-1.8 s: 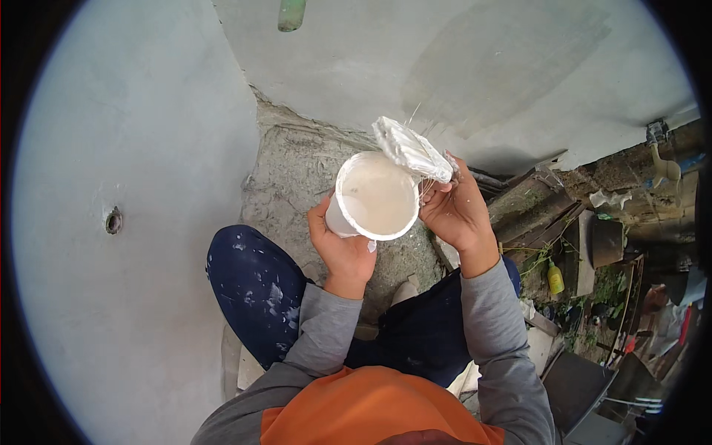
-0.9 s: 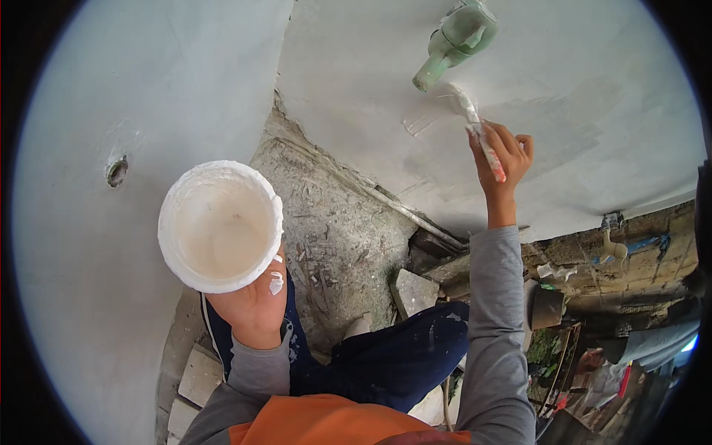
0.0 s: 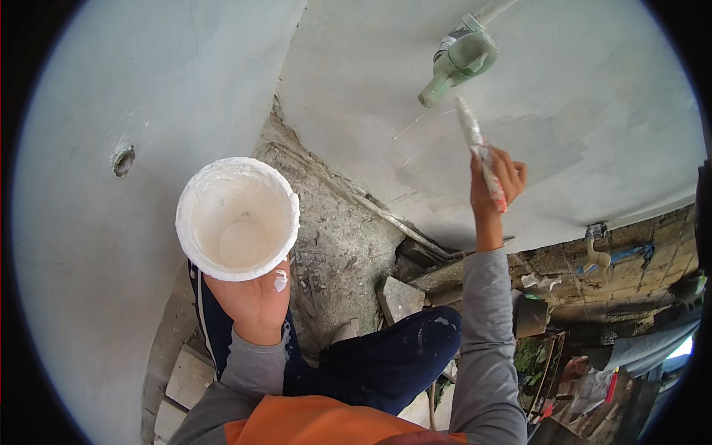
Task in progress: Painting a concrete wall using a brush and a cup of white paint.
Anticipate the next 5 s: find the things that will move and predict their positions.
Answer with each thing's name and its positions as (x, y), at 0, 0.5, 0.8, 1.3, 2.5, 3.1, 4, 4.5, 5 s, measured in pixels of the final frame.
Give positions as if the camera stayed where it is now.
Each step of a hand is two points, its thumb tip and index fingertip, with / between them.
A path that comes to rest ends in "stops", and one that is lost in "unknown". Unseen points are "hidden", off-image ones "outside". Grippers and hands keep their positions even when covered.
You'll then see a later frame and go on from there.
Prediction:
white plastic paint cup: (237, 219) (253, 218) (245, 220) (250, 219) (258, 214) (335, 247) (352, 265) (349, 268) (363, 277)
paintbrush with red-tipped handle: (478, 148) (428, 146) (533, 127) (425, 176) (595, 106) (453, 196) (446, 268) (450, 275) (431, 294)
left hand: (208, 228)/(230, 197) (219, 231)/(235, 202) (214, 229)/(236, 196) (220, 230)/(237, 203) (234, 222)/(257, 196) (288, 240)/(317, 220) (303, 251)/(328, 236) (307, 244)/(322, 234) (319, 247)/(333, 234)
right hand: (468, 153)/(479, 153) (429, 152)/(432, 149) (515, 130)/(524, 130) (430, 182)/(430, 177) (576, 110)/(584, 104) (481, 194)/(471, 198) (479, 278)/(488, 262) (474, 287)/(477, 270) (411, 293)/(430, 279)

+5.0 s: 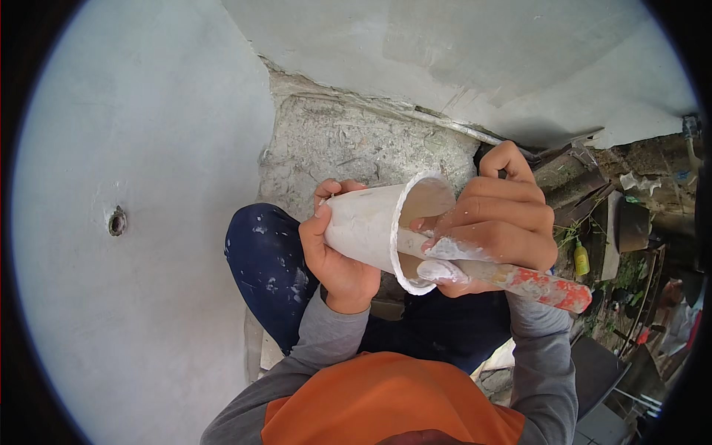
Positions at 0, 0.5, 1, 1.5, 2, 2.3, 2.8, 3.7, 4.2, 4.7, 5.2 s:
white plastic paint cup: (384, 230) (361, 217) (367, 219) (367, 219) (369, 215) (364, 213) (360, 212) (327, 202) (185, 260) (193, 242) (201, 233)
paintbrush with red-tipped handle: (456, 261) (429, 242) (435, 225) (453, 192) (454, 186) (451, 182) (456, 175) (603, 109) (587, 114) (613, 103) (556, 129)
left hand: (314, 212)/(332, 187) (302, 212)/(317, 189) (306, 213)/(321, 191) (302, 214)/(315, 191) (299, 217)/(312, 193) (295, 213)/(312, 189) (293, 217)/(309, 192) (292, 207)/(300, 175) (202, 245)/(214, 206) (200, 237)/(213, 196) (200, 236)/(217, 194)
right hand: (423, 264)/(453, 237) (410, 257)/(415, 220) (409, 232)/(428, 208) (475, 156)/(482, 168) (499, 134)/(490, 153) (499, 127)/(484, 148) (517, 121)/(500, 126) (629, 134)/(616, 128) (599, 129)/(591, 131) (628, 115)/(619, 118) (564, 131)/(558, 138)

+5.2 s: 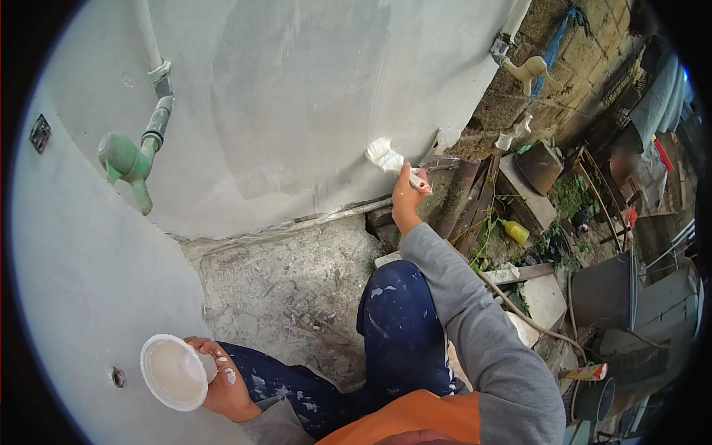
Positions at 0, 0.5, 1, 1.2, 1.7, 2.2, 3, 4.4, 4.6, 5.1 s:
white plastic paint cup: (177, 372) (181, 378) (183, 375) (186, 370) (185, 372) (189, 363) (263, 353) (267, 368) (266, 368) (264, 358)
paintbrush with red-tipped handle: (398, 166) (445, 25) (387, 181) (392, 187) (391, 149) (393, 162) (258, 301) (292, 341) (288, 338) (296, 347)
left hand: (177, 373)/(176, 343) (181, 375)/(180, 348) (184, 378)/(182, 348) (188, 374)/(186, 344) (182, 375)/(181, 343) (184, 374)/(188, 339) (217, 353)/(223, 332) (215, 355)/(220, 337) (213, 356)/(219, 336) (209, 362)/(214, 342)
right hand: (404, 162)/(405, 171) (465, 35)/(464, 44) (396, 175)/(396, 182) (399, 178)/(401, 182) (405, 149)/(406, 159) (392, 155)/(396, 159) (267, 277)/(286, 254) (280, 358)/(271, 338) (277, 354)/(273, 334) (281, 346)/(283, 331)

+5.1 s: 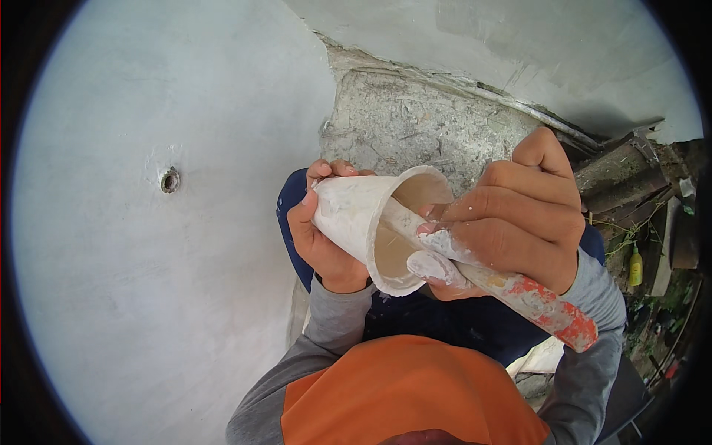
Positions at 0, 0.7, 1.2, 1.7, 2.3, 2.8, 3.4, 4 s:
white plastic paint cup: (382, 225) (372, 228) (361, 197) (357, 196) (340, 200) (355, 190) (357, 189) (349, 192)
paintbrush with red-tipped handle: (458, 261) (454, 208) (463, 157) (459, 150) (506, 75) (437, 8) (441, 28) outside
left hand: (303, 196)/(326, 171) (300, 195)/(320, 172) (325, 202)/(320, 163) (329, 195)/(330, 162) (331, 200)/(320, 166) (293, 195)/(314, 161) (296, 183)/(311, 164) (292, 187)/(305, 169)
right hand: (433, 242)/(461, 230) (454, 192)/(480, 194) (521, 85)/(518, 113) (493, 104)/(483, 124) (548, 71)/(542, 88) (441, 11)/(451, 8) (449, 40)/(449, 34) outside

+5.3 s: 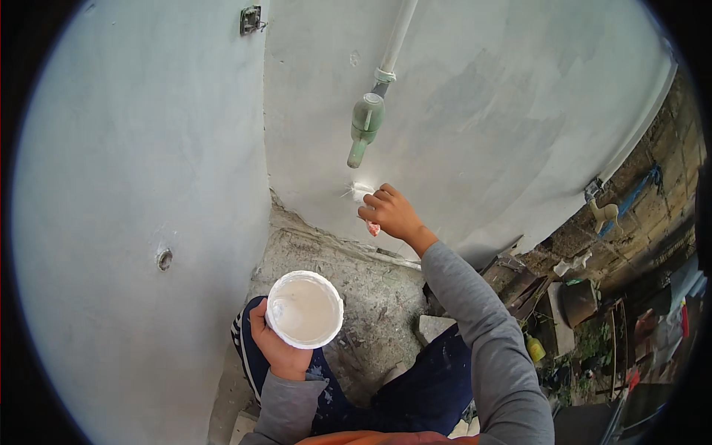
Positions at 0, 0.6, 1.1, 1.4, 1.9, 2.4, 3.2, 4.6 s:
white plastic paint cup: (304, 309) (301, 307) (305, 300) (314, 273) (353, 289) (350, 286) (364, 281) (357, 276)
paintbrush with red-tipped handle: (366, 204) (376, 181) (407, 245) (415, 237) (446, 247) (433, 279) (403, 281) (409, 260)
left hand: (260, 308)/(279, 288) (261, 304)/(278, 286) (270, 295)/(279, 277) (284, 271)/(295, 250) (319, 274)/(330, 255) (317, 274)/(328, 255) (330, 269)/(336, 254) (323, 271)/(333, 255)
right hand: (373, 209)/(372, 210) (378, 198)/(375, 192) (406, 236)/(409, 247) (429, 225)/(425, 230) (479, 231)/(471, 236) (435, 275)/(442, 275) (387, 281)/(395, 278) (433, 234)/(429, 248)

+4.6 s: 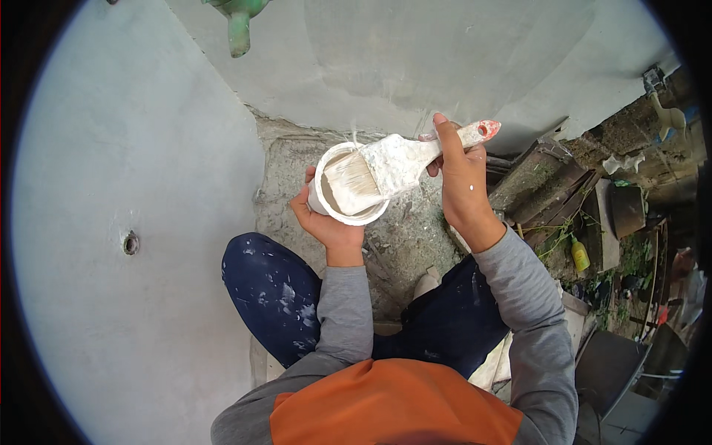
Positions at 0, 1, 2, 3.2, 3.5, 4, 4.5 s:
white plastic paint cup: (349, 185) (335, 168) (329, 171) (340, 166) (345, 164) (340, 165) (341, 173)
paintbrush with red-tipped handle: (406, 159) (540, 149) (530, 125) (588, 90) (570, 108) (603, 55) (509, 51)
right hand: (438, 117)/(434, 140) (553, 152)/(541, 148) (545, 123)/(537, 129) (601, 101)/(595, 101) (584, 107)/(577, 110) (617, 64)/(613, 67) (552, 72)/(535, 65)

